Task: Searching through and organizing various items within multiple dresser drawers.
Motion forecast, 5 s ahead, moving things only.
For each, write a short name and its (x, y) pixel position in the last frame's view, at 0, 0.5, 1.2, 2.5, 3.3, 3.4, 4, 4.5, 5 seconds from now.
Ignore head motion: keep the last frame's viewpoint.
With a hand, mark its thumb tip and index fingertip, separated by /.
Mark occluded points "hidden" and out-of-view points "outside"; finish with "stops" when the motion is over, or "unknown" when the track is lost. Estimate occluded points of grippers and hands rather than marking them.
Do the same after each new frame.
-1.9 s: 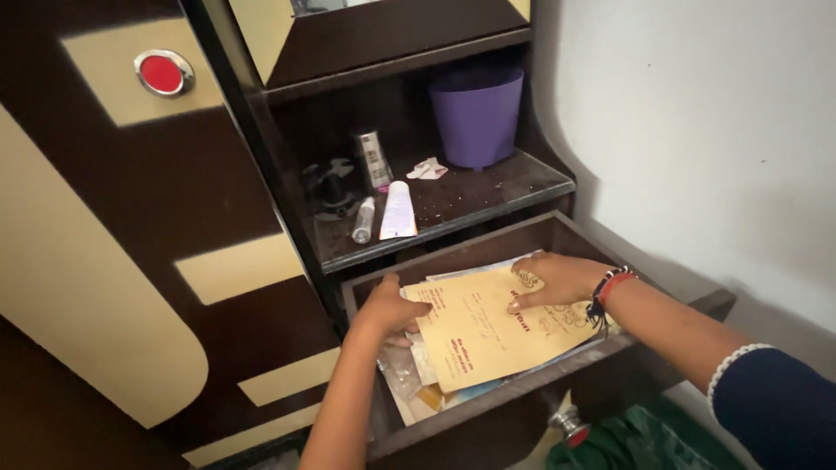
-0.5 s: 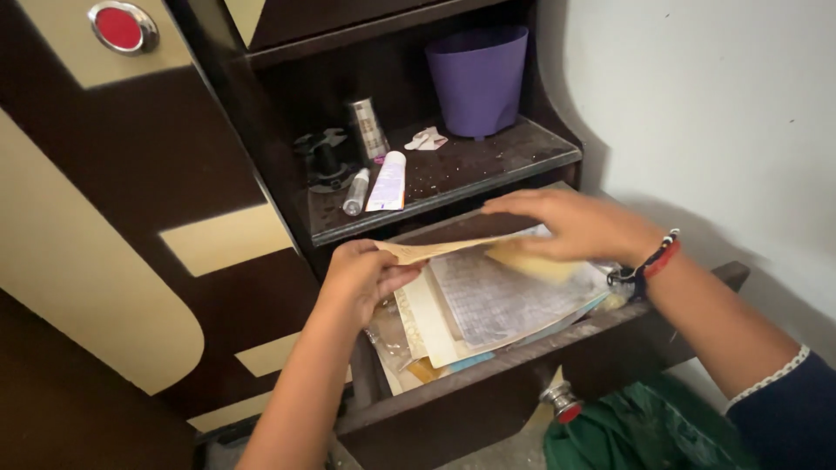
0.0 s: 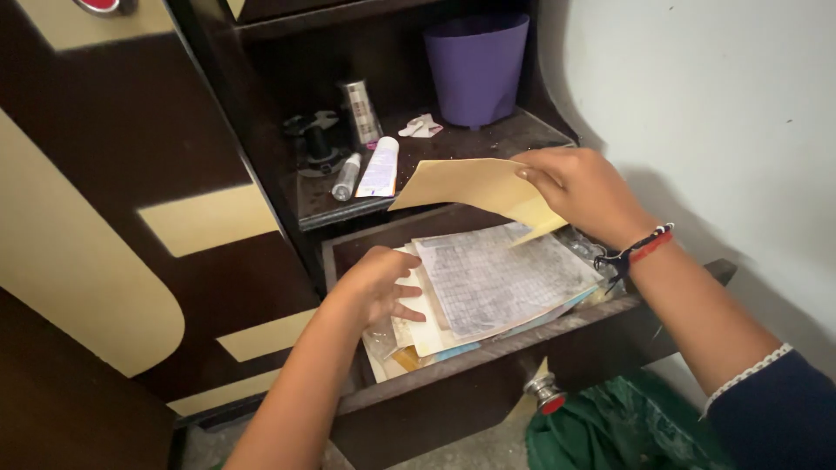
stack of papers with yellow invitation envelope: (477, 189) (464, 200) (452, 209) (467, 212) (447, 234) (446, 237) (446, 239) (417, 242) (150, 437)
left hand: (417, 257)/(397, 257) (438, 255)/(431, 251) (388, 238)/(407, 235) (431, 265)/(420, 267) (383, 227)/(395, 230) (384, 230)/(395, 229) (375, 194)/(383, 221) (362, 254)/(348, 233) outside/(33, 408)
right hand: (520, 174)/(513, 162) (505, 183)/(499, 172) (499, 198)/(491, 187) (491, 202)/(483, 194) (474, 239)/(464, 225) (469, 262)/(456, 231) (494, 249)/(466, 235) (476, 247)/(424, 236) (364, 384)/(255, 382)

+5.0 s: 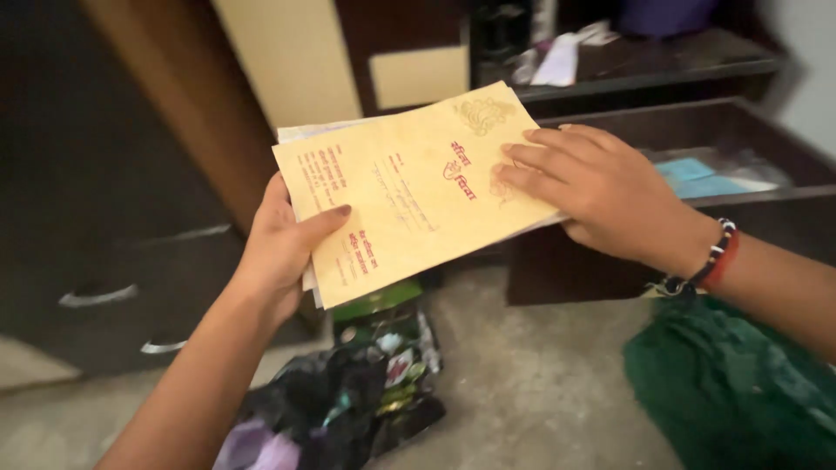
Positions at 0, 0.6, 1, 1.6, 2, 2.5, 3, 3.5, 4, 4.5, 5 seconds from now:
stack of papers with yellow invitation envelope: (418, 193) (362, 341) (371, 343) (385, 336) (383, 330) (465, 318) stops
clear plastic pouches with red buttons: (581, 182) (581, 182) (581, 182) (581, 182) (581, 182) (581, 182) (581, 182) (595, 193) (583, 179) (607, 169) (594, 149)
left hand: (344, 210)/(324, 169) (312, 357)/(293, 327) (325, 355)/(316, 334) (380, 390)/(366, 353) (369, 347)/(353, 316) (364, 255)/(370, 226) (550, 157)/(540, 127) (561, 202)/(549, 177) (541, 159)/(538, 160) (555, 97)/(541, 125) (572, 129)/(581, 137)
right hand: (565, 200)/(499, 170) (431, 337)/(389, 333) (425, 348)/(398, 341) (441, 364)/(405, 344) (414, 354)/(387, 317) (394, 289)/(383, 263) (649, 128)/(656, 115) (646, 187)/(645, 136) (643, 223)/(611, 143) (669, 129)/(651, 105) (636, 143)/(624, 128)

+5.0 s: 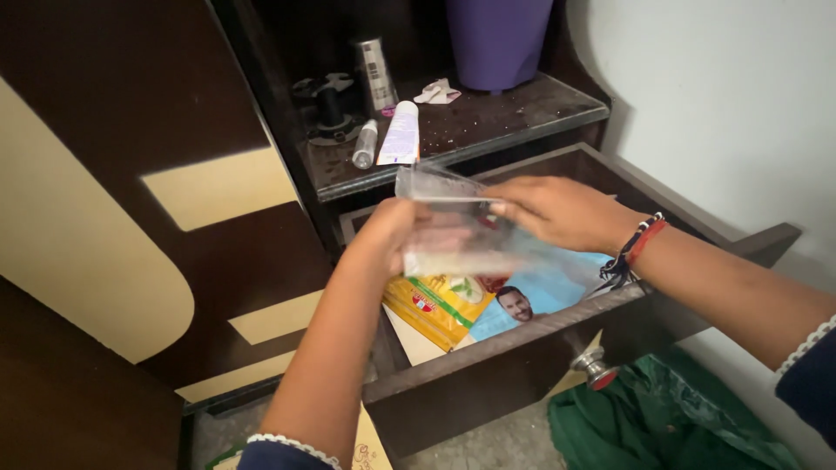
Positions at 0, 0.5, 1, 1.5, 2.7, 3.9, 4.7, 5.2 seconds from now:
clear plastic pouches with red buttons: (457, 228) (465, 190) (455, 242) (329, 264) (265, 452) outside hidden hidden
left hand: (431, 205)/(447, 207) (425, 167)/(455, 184) (370, 179)/(392, 206) (220, 261)/(233, 245) outside/(234, 444) (257, 349)/(255, 344) (478, 272)/(507, 241) (494, 258)/(520, 241)
right hand: (499, 212)/(485, 193) (529, 227)/(490, 192) (530, 217)/(458, 202) (496, 242)/(470, 171) (333, 448)/(321, 423) (337, 384)/(319, 367) (574, 241)/(519, 233) (576, 248)/(547, 238)

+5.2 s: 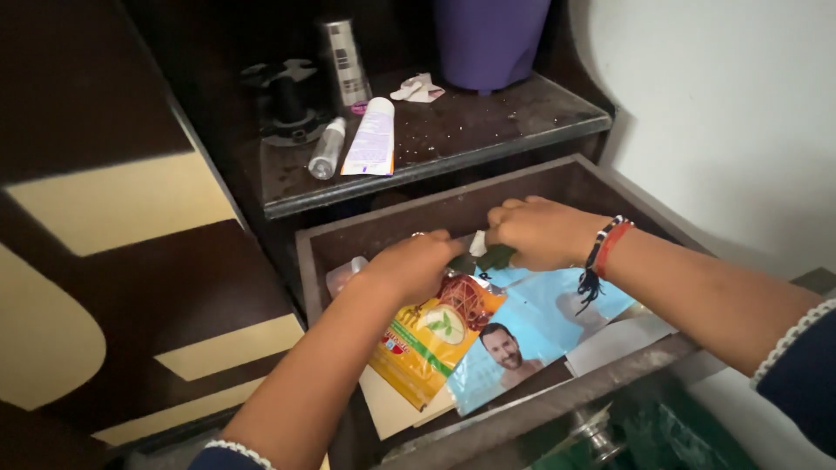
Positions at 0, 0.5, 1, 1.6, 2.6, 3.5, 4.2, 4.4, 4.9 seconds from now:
dark green ridged incense sticks: (462, 262) (461, 260) (442, 223) (476, 228) (469, 224) (465, 227) stops
dark green ridged incense sticks: (496, 256) (513, 256) (501, 224) (499, 206) (489, 218) (484, 217) (482, 218) (482, 219) (481, 225)
left hand: (436, 274)/(464, 256) (448, 269)/(451, 254) (443, 214)/(446, 218) (488, 228)/(487, 225) (479, 227)/(478, 216) (480, 230)/(477, 221) (476, 226)/(476, 219) (477, 224)/(476, 220) (477, 223)/(477, 211)
right hand: (520, 264)/(493, 252) (527, 274)/(509, 251) (492, 232)/(490, 229) (487, 206)/(483, 209) (494, 211)/(487, 202) (491, 211)/(482, 201) (490, 212)/(484, 200) (491, 213)/(483, 200) (483, 198)/(481, 194)

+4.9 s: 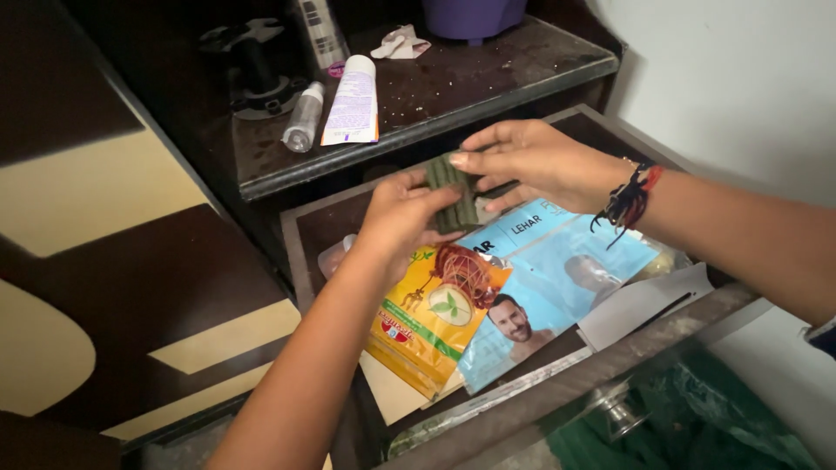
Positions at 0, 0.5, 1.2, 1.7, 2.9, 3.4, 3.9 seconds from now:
dark green ridged incense sticks: (444, 195) (462, 201) (492, 200) (480, 126) (380, 242) (388, 246) (403, 229)
dark green ridged incense sticks: (462, 191) (481, 198) (511, 199) (503, 131) (408, 243) (417, 247) (431, 234)
yellow incense packet: (434, 311) (434, 311) (423, 321) (435, 312) (388, 331) (381, 334) (379, 337)
left hand: (457, 189)/(458, 175) (469, 201)/(424, 147) (454, 284)/(450, 254) (420, 282)/(413, 268) (396, 333)/(381, 316) (393, 314)/(376, 298) (392, 302)/(378, 285)
right hand: (462, 161)/(462, 157) (458, 185)/(447, 181) (474, 190)/(474, 186) (486, 86)/(471, 86) (353, 235)/(341, 191) (369, 252)/(357, 203) (379, 240)/(379, 187)

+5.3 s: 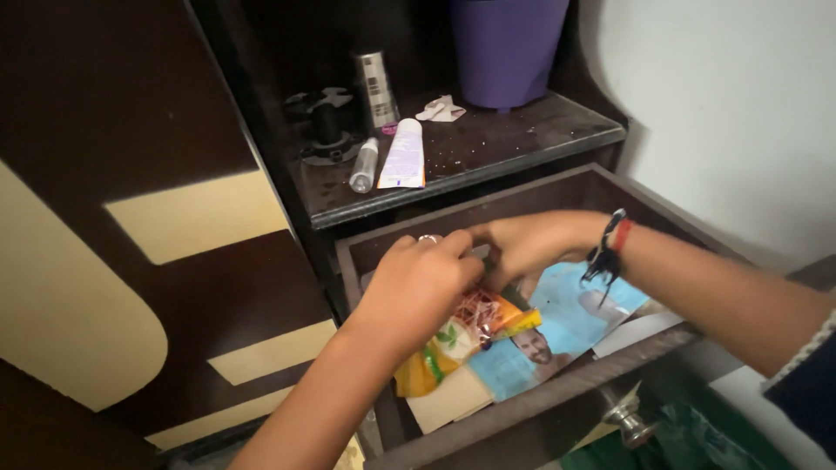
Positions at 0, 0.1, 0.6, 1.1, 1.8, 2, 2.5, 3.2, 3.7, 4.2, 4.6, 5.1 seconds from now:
yellow incense packet: (457, 339) (452, 338) (460, 276) (423, 249) (399, 261) (373, 272) (244, 351) outside outside outside outside outside
left hand: (464, 286)/(465, 284) (460, 291)/(465, 288) (452, 257)/(453, 231) (404, 247)/(411, 213) (368, 264)/(378, 232) (347, 273)/(353, 236) (176, 360)/(231, 307) outside outside outside outside outside
right hand: (494, 295)/(455, 259) (486, 290)/(453, 261) (452, 219)/(420, 195) (439, 175)/(392, 123) (399, 165)/(363, 118) (372, 217)/(390, 166) (228, 301)/(246, 310) outside outside outside outside outside

